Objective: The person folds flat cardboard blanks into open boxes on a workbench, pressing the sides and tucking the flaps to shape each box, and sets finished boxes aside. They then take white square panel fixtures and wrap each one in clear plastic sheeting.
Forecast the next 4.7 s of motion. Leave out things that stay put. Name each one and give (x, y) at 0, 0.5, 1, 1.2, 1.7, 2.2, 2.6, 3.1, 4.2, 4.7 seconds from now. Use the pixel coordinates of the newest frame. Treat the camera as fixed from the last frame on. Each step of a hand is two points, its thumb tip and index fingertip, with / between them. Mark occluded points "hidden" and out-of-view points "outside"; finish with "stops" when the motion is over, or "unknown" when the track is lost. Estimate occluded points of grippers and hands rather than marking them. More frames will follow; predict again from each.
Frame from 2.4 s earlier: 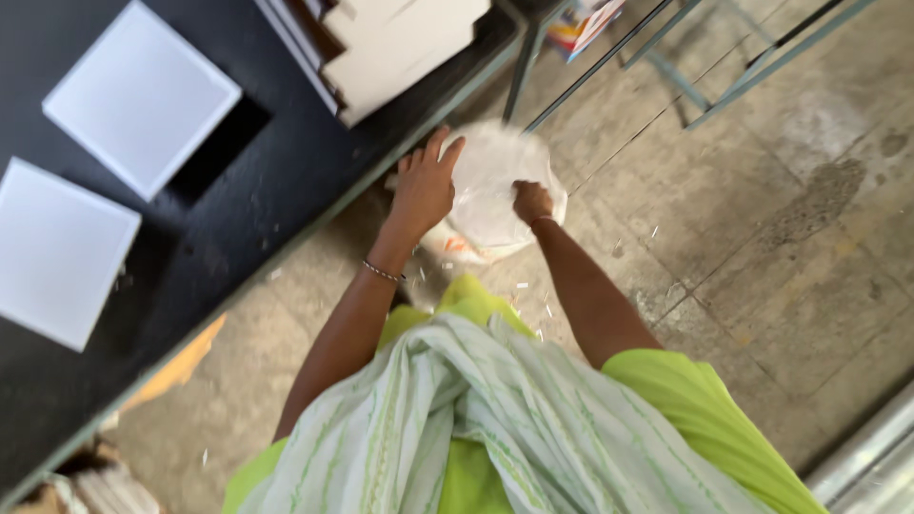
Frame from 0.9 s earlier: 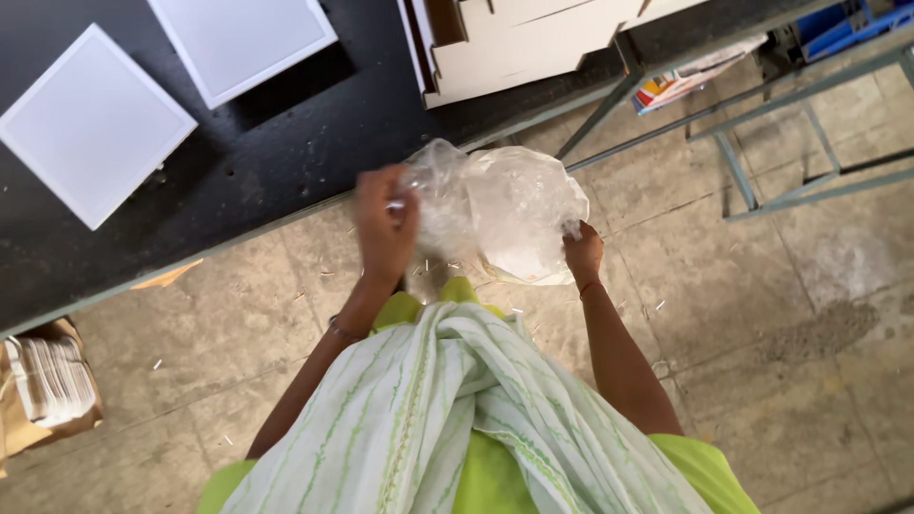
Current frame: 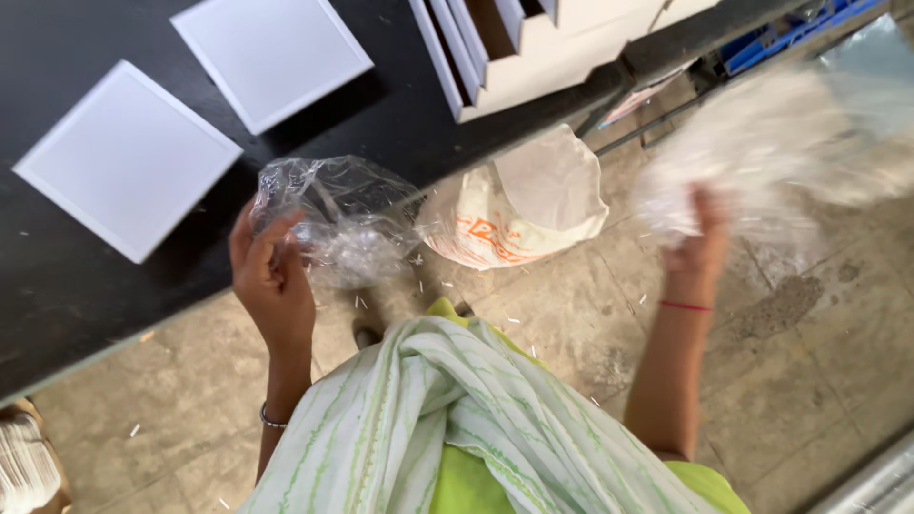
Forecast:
clear plastic sheet: (343, 221) (195, 261) (127, 264) (71, 255) (111, 213) (167, 171) (142, 159) outside outside (4, 247)
crumpled clear plastic sheeting: (743, 164) hidden hidden hidden (294, 117) stops
left hand: (290, 246)/(299, 219) (222, 271)/(175, 226) (179, 276)/(117, 221) (178, 278)/(125, 217) (185, 279)/(164, 212) (134, 215)/(49, 220) (87, 195)/(72, 190) outside (2, 275)/(7, 282) (25, 302)/(38, 312)

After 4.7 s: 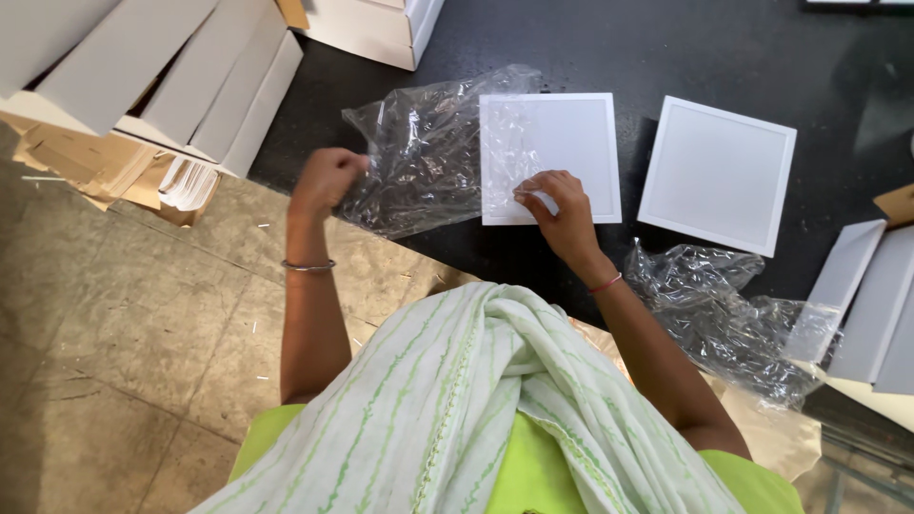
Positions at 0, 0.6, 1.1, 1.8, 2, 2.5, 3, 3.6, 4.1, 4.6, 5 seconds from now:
clear plastic sheet: (436, 154) (442, 155) (434, 152) (420, 139) (420, 139) (386, 119) (406, 135) (424, 150) (462, 153) (512, 186) (501, 175)
white square panel fixture: (550, 158) (550, 158) (550, 158) (550, 158) (540, 162) (560, 122) (620, 139) (575, 160) (541, 170) (505, 160) (483, 161)
left hand: (370, 158)/(365, 166) (361, 89)/(362, 101) (379, 70)/(380, 90) (356, 30)/(323, 10) (503, 152)/(462, 81) (406, 130)/(428, 117) (458, 130)/(487, 89) (477, 186)/(513, 127) (546, 188)/(583, 145) (528, 259)/(559, 183) (477, 220)/(512, 194)
right hand: (521, 198)/(524, 192) (522, 213)/(522, 207) (527, 213)/(527, 208) (537, 243)/(544, 203) (528, 240)/(532, 201) (570, 167)/(563, 144) (721, 117)/(699, 119) (654, 145)/(638, 144) (614, 168)/(604, 165) (570, 162)/(565, 157) (542, 166)/(533, 162)

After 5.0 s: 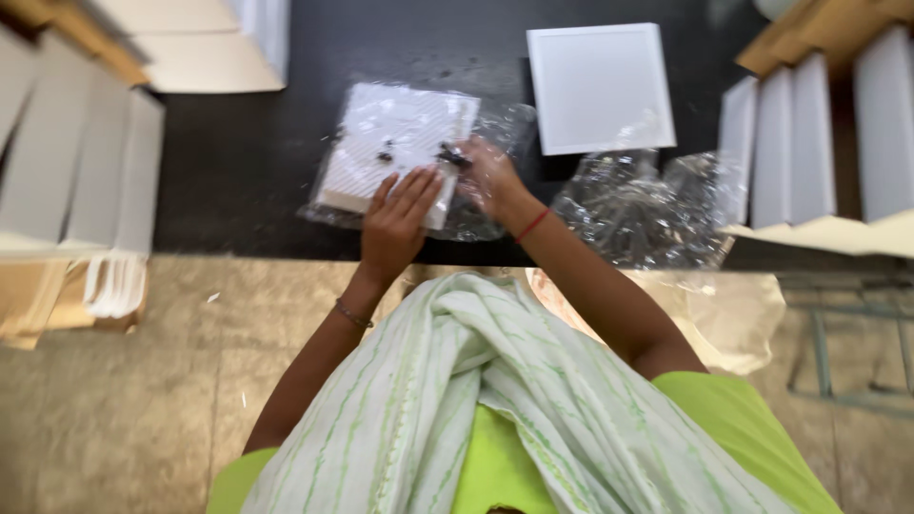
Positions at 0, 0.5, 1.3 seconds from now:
clear plastic sheet: (417, 157) (340, 62) (407, 113)
crumpled clear plastic sheeting: (646, 207) (630, 208) (705, 70)
white square panel fixture: (400, 153) (338, 92) (413, 140)
left hand: (416, 211)/(437, 173) (316, 123)/(292, 101) (369, 152)/(356, 143)
right hand: (458, 138)/(448, 137) (584, 256)/(637, 176) (682, 93)/(691, 42)

